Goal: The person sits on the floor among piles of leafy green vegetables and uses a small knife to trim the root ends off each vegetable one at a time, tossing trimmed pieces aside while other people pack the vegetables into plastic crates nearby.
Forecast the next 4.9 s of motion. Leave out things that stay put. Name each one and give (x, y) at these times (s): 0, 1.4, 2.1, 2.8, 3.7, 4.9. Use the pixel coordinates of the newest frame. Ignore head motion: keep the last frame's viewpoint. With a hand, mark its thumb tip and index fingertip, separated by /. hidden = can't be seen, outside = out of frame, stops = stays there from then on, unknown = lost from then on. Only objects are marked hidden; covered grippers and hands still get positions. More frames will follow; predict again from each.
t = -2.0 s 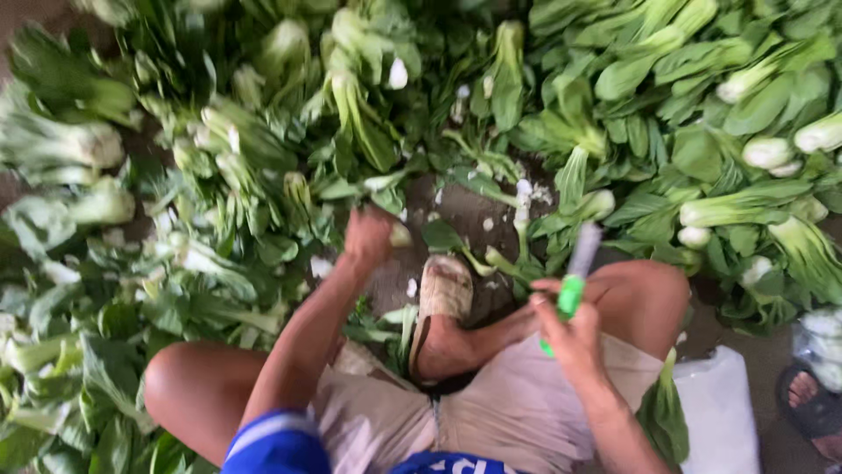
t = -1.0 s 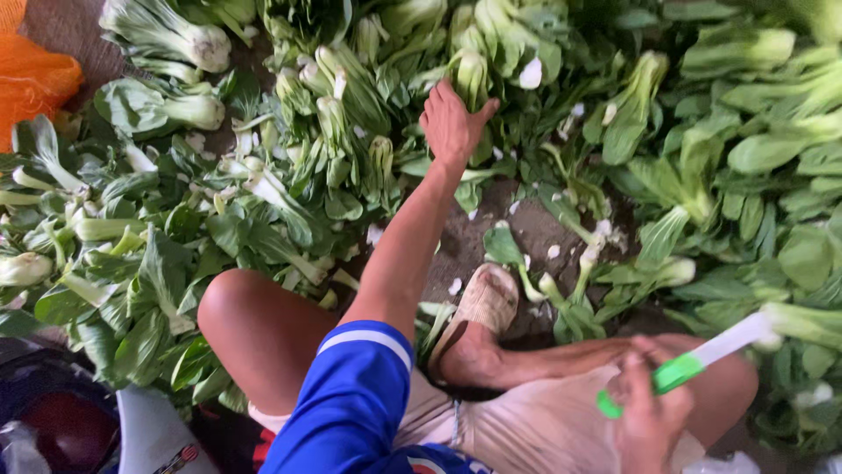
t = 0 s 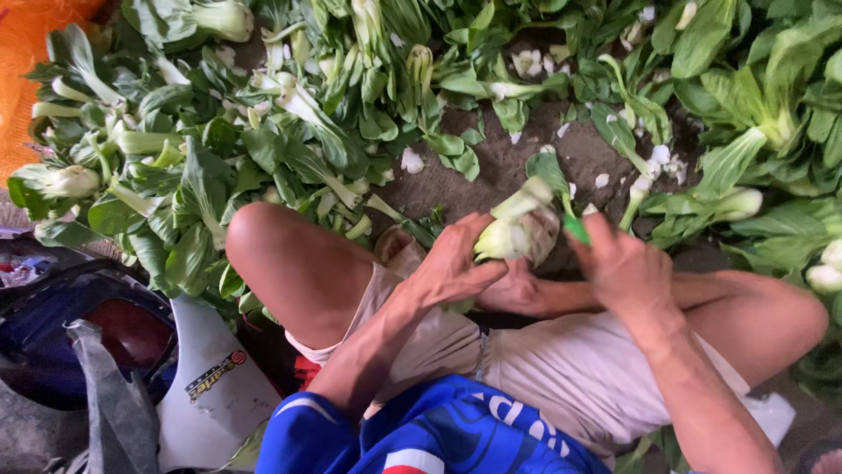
green-handled knife: (574, 226) (693, 267) (608, 238) (598, 240) outside (580, 225)
bok choy head: hidden (496, 146) (523, 246) (524, 231) hidden hidden
bok choy head: hidden hidden hidden hidden (370, 46) (521, 221)
left hand: (496, 265)/(493, 236) (507, 178)/(499, 138) (518, 266)/(519, 234) (523, 257)/(515, 216) (408, 80)/(356, 26) (515, 248)/(508, 208)
right hand: (572, 238)/(590, 229) (658, 268)/(650, 258) (597, 255)/(612, 238) (539, 277)/(569, 243) outside (522, 241)/(558, 201)

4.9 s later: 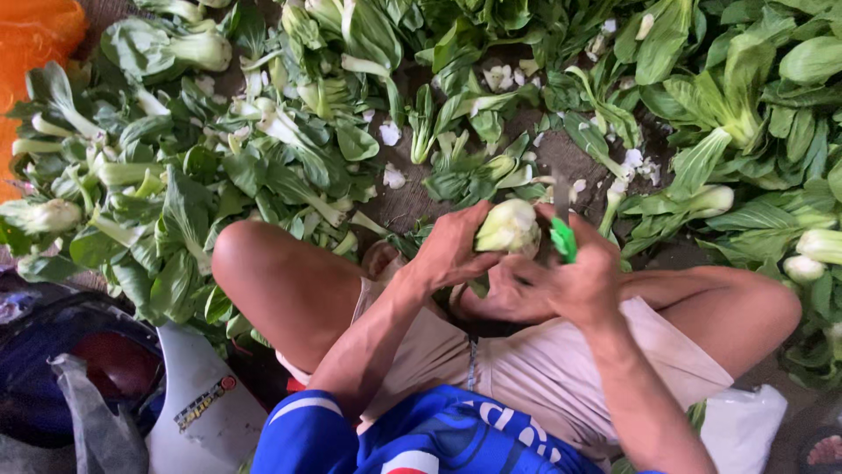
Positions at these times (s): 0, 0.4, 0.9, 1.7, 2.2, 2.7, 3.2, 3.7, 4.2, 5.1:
green-handled knife: (562, 232) (545, 273) (599, 239) outside (791, 324) (600, 266) (564, 277) (568, 256) (799, 291) (544, 253)
bok choy head: (507, 230) (509, 243) (503, 249) (829, 248) hidden hidden hidden hidden hidden hidden
small bok choy head: hidden hidden hidden hidden (427, 138) (553, 236) (525, 255) (500, 257) hidden hidden
left hand: (502, 257)/(493, 219) (500, 276)/(502, 235) (496, 284)/(497, 242) (411, 259)/(414, 227) (430, 166)/(412, 148) (527, 235)/(540, 223) (522, 278)/(518, 245) (501, 273)/(495, 253) (445, 232)/(444, 213) (477, 258)/(490, 233)
right hand: (508, 250)/(539, 210) (566, 286)/(568, 252) (571, 241)/(581, 230) outside (736, 311)/(738, 298) (548, 271)/(580, 234) (566, 283)/(583, 262) (563, 270)/(572, 261) (771, 259)/(765, 237) (558, 269)/(570, 250)

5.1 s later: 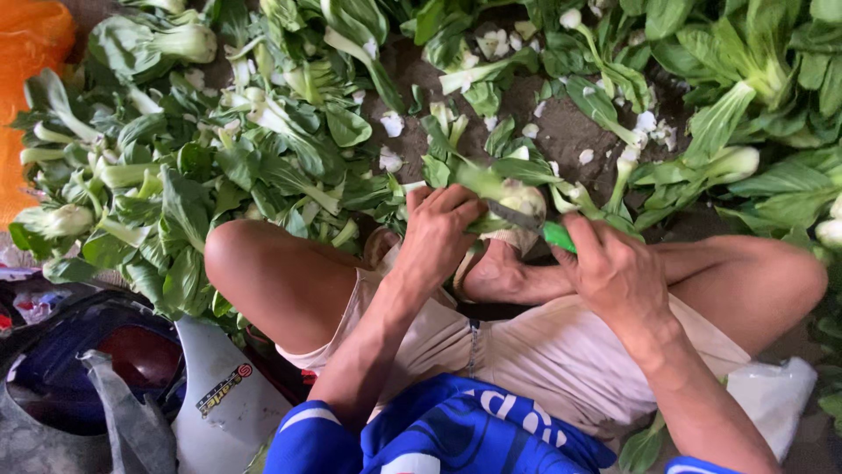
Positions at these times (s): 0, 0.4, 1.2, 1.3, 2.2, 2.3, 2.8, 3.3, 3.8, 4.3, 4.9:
green-handled knife: (545, 229) (563, 249) (576, 141) (527, 104) (548, 148) (541, 176) (472, 214) (497, 212) outside (776, 216) (670, 164)
small bok choy head: (492, 219) (520, 253) hidden hidden hidden hidden hidden hidden hidden hidden hidden
bok choy head: hidden hidden hidden hidden (411, 160) (420, 174) (437, 197) (460, 235) hidden hidden hidden
bok choy head: hidden hidden hidden hidden hidden hidden hidden hidden hidden outside (360, 54)
left hand: (475, 237)/(486, 211) (504, 278)/(503, 247) (365, 216)/(381, 219) (336, 211)/(346, 199) (440, 192)/(409, 145) (438, 200)/(411, 153) (444, 235)/(426, 206) (440, 241)/(462, 209) (425, 177)/(413, 148) outside (349, 34)/(349, 71)
right hand: (560, 245)/(572, 225) (536, 276)/(549, 231) (540, 159)/(548, 139) (497, 129)/(507, 113) (503, 168)/(500, 160) (498, 177)/(504, 166) (507, 205)/(494, 185) (463, 251)/(472, 215) outside (719, 225)/(724, 207) (621, 184)/(621, 167)

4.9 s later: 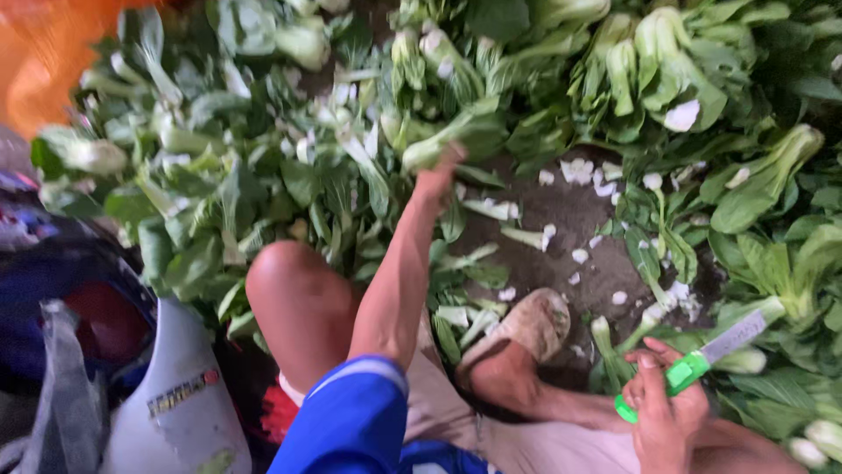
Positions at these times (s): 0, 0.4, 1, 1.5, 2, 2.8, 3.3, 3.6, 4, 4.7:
green-handled knife: (695, 365) (685, 373) (582, 329) (534, 352) (580, 393) outside (728, 309) (660, 271) (589, 188) (589, 129)
bok choy head: (454, 140) (480, 149) (510, 309) (503, 316) (539, 382) hidden hidden hidden hidden hidden
bok choy head: (408, 63) (408, 63) (408, 63) (408, 63) (408, 63) (408, 63) (408, 63) (408, 63) (408, 63) (407, 95)
left hand: (457, 127)/(434, 144) (498, 165)/(462, 131) (510, 337)/(515, 277) (504, 354)/(514, 307) (519, 414)/(547, 362) (360, 221)/(357, 206) unknown
right hand: (647, 362)/(649, 344) (639, 369)/(639, 352) (520, 368)/(546, 339) (559, 367)/(568, 351) (529, 415)/(563, 372) outside (678, 313)/(684, 298) (614, 278)/(621, 261) (553, 200)/(556, 191) (533, 131)/(537, 128)

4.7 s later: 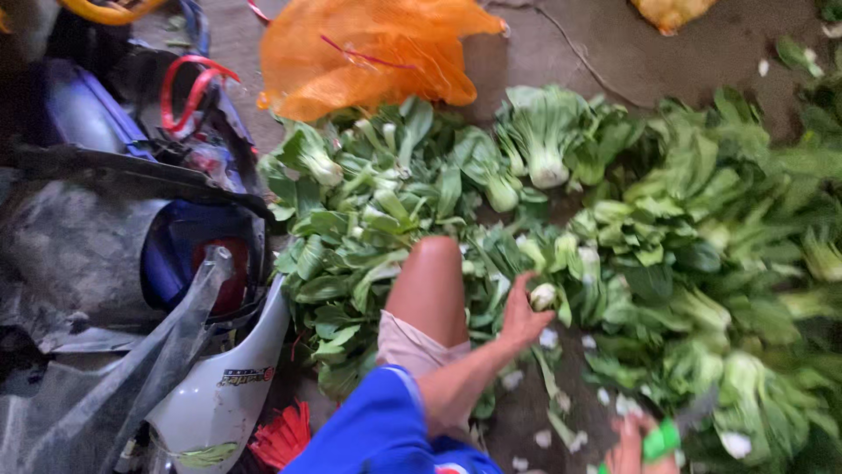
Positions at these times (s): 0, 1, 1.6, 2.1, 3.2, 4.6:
green-handled knife: (664, 437) (548, 391) (586, 360) (569, 269) (547, 384) outside
bok choy head: (542, 296) (522, 363) (507, 369) (470, 395) (502, 394) hidden
bok choy head: (568, 257) (568, 257) (568, 257) (545, 261) (513, 360) hidden
left hand: (551, 310)/(532, 277) (519, 390)/(517, 354) (518, 398)/(492, 345) (456, 375)/(453, 354) (514, 389)/(504, 370) (538, 436)/(543, 416)
right hand: (624, 404)/(624, 399) (555, 400)/(566, 387) (566, 362)/(568, 363) (545, 264)/(562, 266) (558, 394)/(565, 372) outside

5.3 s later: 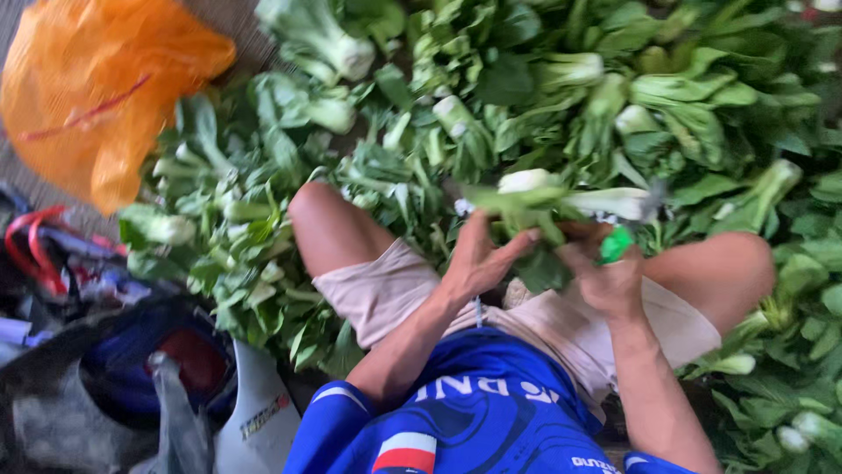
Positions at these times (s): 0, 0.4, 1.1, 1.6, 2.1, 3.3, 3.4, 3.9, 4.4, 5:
green-handled knife: (621, 238) (530, 223) (543, 183) (556, 212) (632, 290) (666, 125) (672, 120) (628, 226) (561, 216) (478, 275)
large bok choy head: (529, 198) (427, 228) (387, 264) (311, 302) (436, 304) hidden hidden hidden hidden hidden
small bok choy head: hidden (382, 215) (423, 241) (498, 209) (581, 282) hidden hidden hidden hidden hidden
bok choy head: hidden hidden hidden hidden hidden (647, 127) (655, 140) (496, 235) (442, 267) (439, 264)
left hand: (531, 237)/(504, 198) (443, 253)/(412, 209) (414, 284)/(393, 240) (334, 312)/(315, 262) (434, 295)/(440, 258) (498, 315)/(498, 281) (491, 297)/(491, 268) (518, 265)/(495, 206) (454, 294)/(439, 240) (444, 295)/(435, 254)
right hand: (566, 242)/(583, 239) (516, 229)/(518, 210) (508, 205)/(510, 203) (487, 235)/(509, 203) (604, 299)/(622, 276) (661, 137)/(684, 121) (665, 137)/(682, 134) (556, 249)/(572, 229) (512, 252)/(508, 243) (496, 280)/(494, 256)

